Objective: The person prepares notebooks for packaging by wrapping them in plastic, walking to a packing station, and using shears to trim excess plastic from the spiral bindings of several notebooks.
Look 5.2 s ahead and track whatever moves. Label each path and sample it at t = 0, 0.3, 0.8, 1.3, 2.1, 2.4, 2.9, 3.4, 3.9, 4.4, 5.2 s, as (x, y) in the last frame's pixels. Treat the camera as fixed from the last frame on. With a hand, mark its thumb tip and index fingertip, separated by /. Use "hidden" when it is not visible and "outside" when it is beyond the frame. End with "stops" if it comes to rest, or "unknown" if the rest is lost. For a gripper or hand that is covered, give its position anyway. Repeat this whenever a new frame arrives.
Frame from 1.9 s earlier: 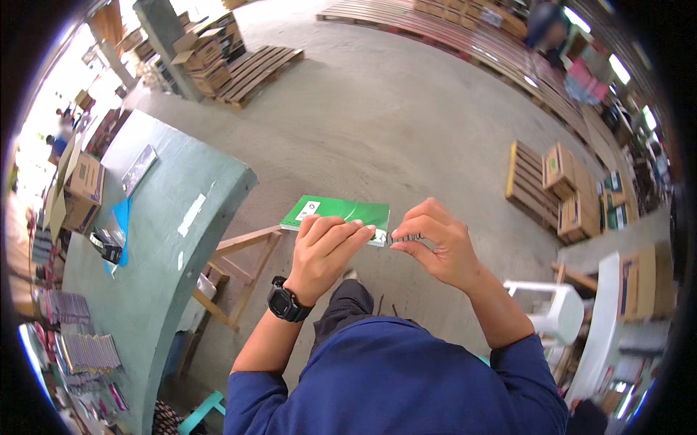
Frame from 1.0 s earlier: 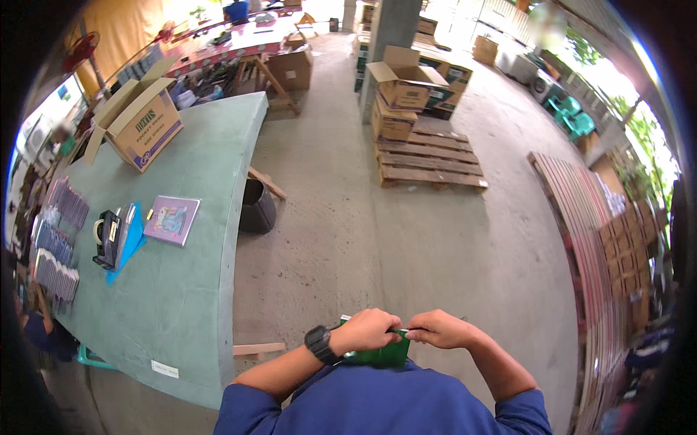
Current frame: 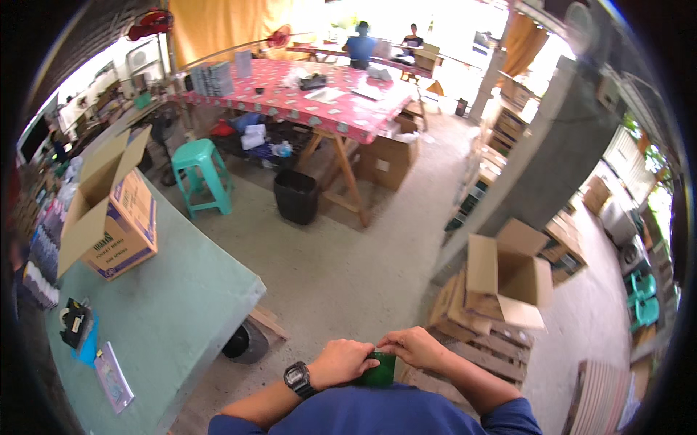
green spiral notebook: (377, 370) (358, 269) (293, 155) (257, 107) (245, 99) (246, 97) (244, 96) (244, 98) (246, 98) (246, 85) (239, 80)
left hand: (378, 362)/(366, 354) (357, 265)/(346, 263) (291, 153)/(285, 152) (256, 104)/(254, 102) (242, 97)/(242, 95) (244, 95)/(244, 93) (243, 95)/(243, 91) (244, 98)/(242, 95) (244, 99)/(243, 95) (246, 85)/(245, 84) (239, 78)/(238, 76)
right hand: (383, 354)/(380, 343) (355, 249)/(348, 246) (294, 144)/(292, 141) (260, 100)/(257, 97) (270, 96)/(264, 90) (265, 96)/(264, 92) (249, 86)/(249, 88) (248, 86)/(250, 89) (246, 88)/(248, 90) (245, 82)/(247, 79) (237, 75)/(241, 72)

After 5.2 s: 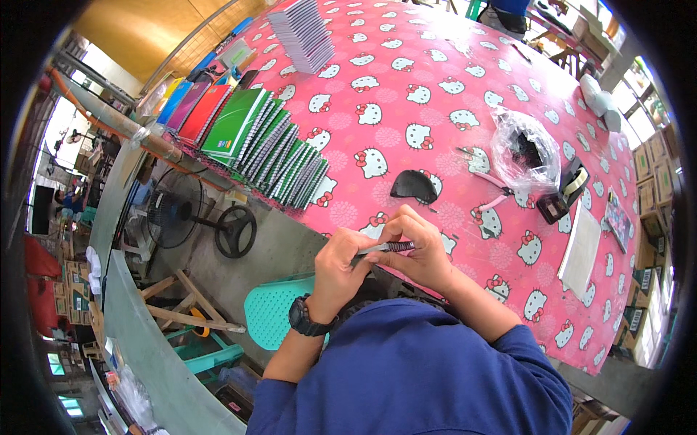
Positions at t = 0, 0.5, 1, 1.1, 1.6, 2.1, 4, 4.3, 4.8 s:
green spiral notebook: (376, 249) (328, 245) (264, 200) (253, 194) (219, 141) (236, 118) (237, 132) stops
left hand: (376, 253)/(371, 242) (326, 244)/(325, 237) (282, 208)/(275, 192) (273, 203)/(262, 189) (231, 116)/(224, 102) (241, 145)/(238, 121) (260, 187)/(251, 175) (273, 175)/(273, 162) (272, 176)/(273, 163)
right hand: (372, 258)/(383, 238) (326, 260)/(329, 232) (275, 213)/(279, 185) (264, 205)/(267, 180) (235, 98)/(235, 98) (265, 91)/(272, 85) (309, 134)/(302, 136) (312, 134)/(312, 148) (302, 136)/(309, 134)

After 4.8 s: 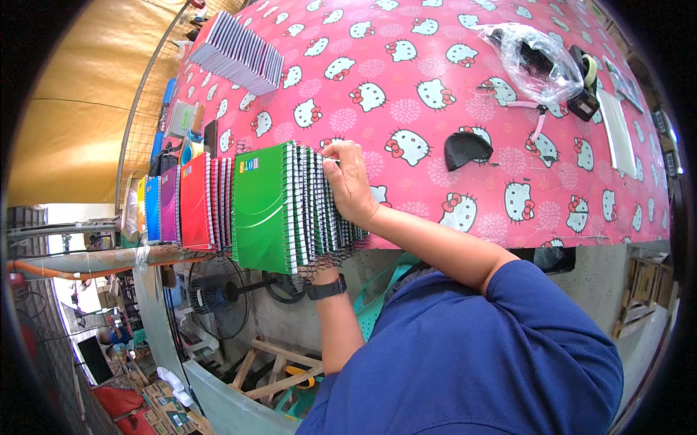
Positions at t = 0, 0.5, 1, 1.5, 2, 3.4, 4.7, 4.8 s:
pink-handled cutting pliers: (536, 111) (536, 111) (536, 111) (544, 108) (543, 131) (333, 242) stops
left hand: (310, 220)/(300, 205) (281, 244)/(285, 227) (286, 263)/(309, 243) (287, 278)/(298, 262) (272, 302)/(270, 287) (303, 268)/(292, 273) (307, 264)/(303, 272) (308, 264)/(303, 270)
right hand: (328, 163)/(330, 155) (314, 240)/(346, 226) unknown

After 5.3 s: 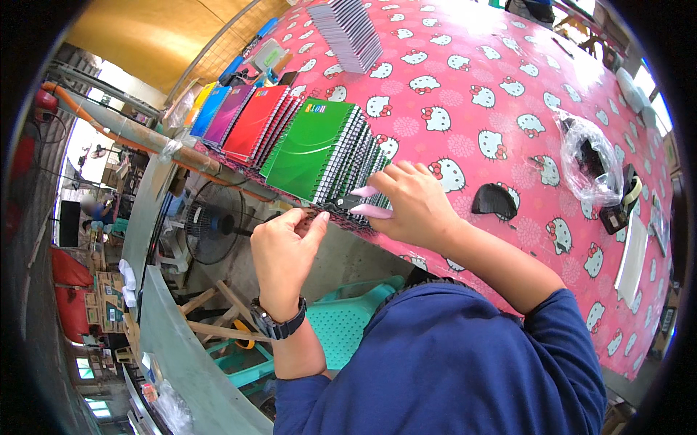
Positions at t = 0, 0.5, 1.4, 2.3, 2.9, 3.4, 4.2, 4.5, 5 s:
pink-handled cutting pliers: (357, 203) (367, 202) (359, 211) (288, 173) (532, 181) (616, 256) (484, 146) (446, 226) (383, 229)
clear plastic bag of coil scraps: (589, 160) (589, 160) (589, 160) (589, 160) (589, 160) (579, 156) (450, 151) stops
left hand: (324, 215)/(312, 222) (329, 213)/(316, 221) (328, 218)/(310, 229) (321, 236)/(327, 245) (467, 244)/(459, 244) (553, 156)/(553, 143) (423, 231)/(420, 214) (349, 245)/(338, 233) (343, 227)/(328, 229)
right hand: (370, 210)/(377, 189) (377, 211)/(386, 188) (369, 221)/(382, 201) (300, 182)/(306, 156) (523, 186)/(527, 182) (607, 251)/(610, 246) (467, 163)/(470, 148) (448, 236)/(448, 215) (392, 244)/(394, 217)

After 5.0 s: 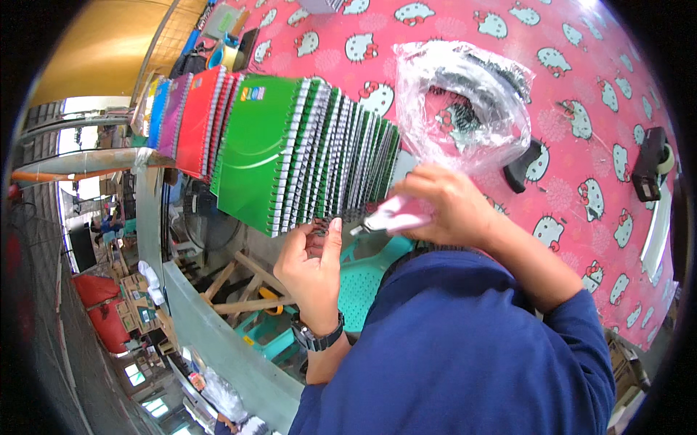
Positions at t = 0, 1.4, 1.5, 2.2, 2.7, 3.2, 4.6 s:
pink-handled cutting pliers: (387, 217) (372, 196) (373, 199) (369, 196) (366, 203) (375, 201) (373, 197)
left hand: (338, 223)/(321, 226) (322, 227)/(310, 223) (321, 227)/(312, 223) (316, 224)/(315, 217) (333, 217)/(325, 218) (343, 218)/(335, 214) (341, 219)/(332, 220)
right hand: (400, 234)/(399, 199) (386, 208)/(394, 181) (386, 205)/(394, 175) (385, 214)/(393, 189) (384, 215)/(394, 191) (389, 213)/(396, 188) (383, 207)/(395, 180)

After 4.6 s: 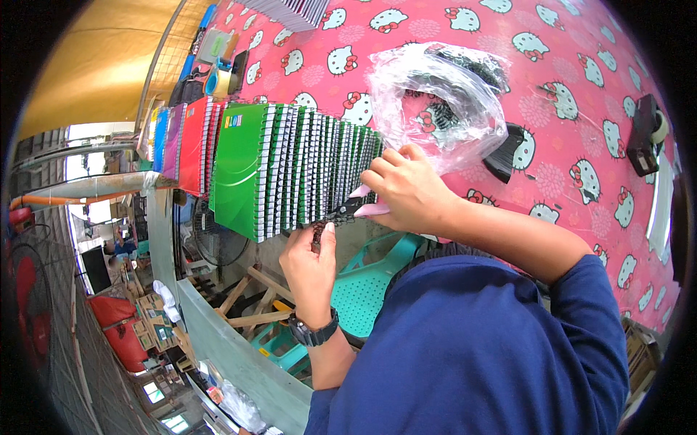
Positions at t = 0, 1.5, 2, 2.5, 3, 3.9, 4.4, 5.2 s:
pink-handled cutting pliers: (358, 203) (483, 122) (371, 200) (367, 204) (366, 206) (372, 197) (375, 212) (379, 198)
left hand: (330, 227)/(322, 229) (422, 136)/(408, 115) (345, 224)/(329, 221) (339, 222)/(328, 220) (339, 221)/(326, 221) (342, 221)/(326, 222) (342, 225)/(326, 225) (356, 220)/(335, 218)
right hand: (369, 212)/(377, 186) (465, 138)/(479, 112) (385, 208)/(378, 179) (381, 219)/(385, 195) (380, 215)/(381, 190) (381, 209)/(379, 179) (385, 225)/(397, 209) (393, 208)/(387, 180)

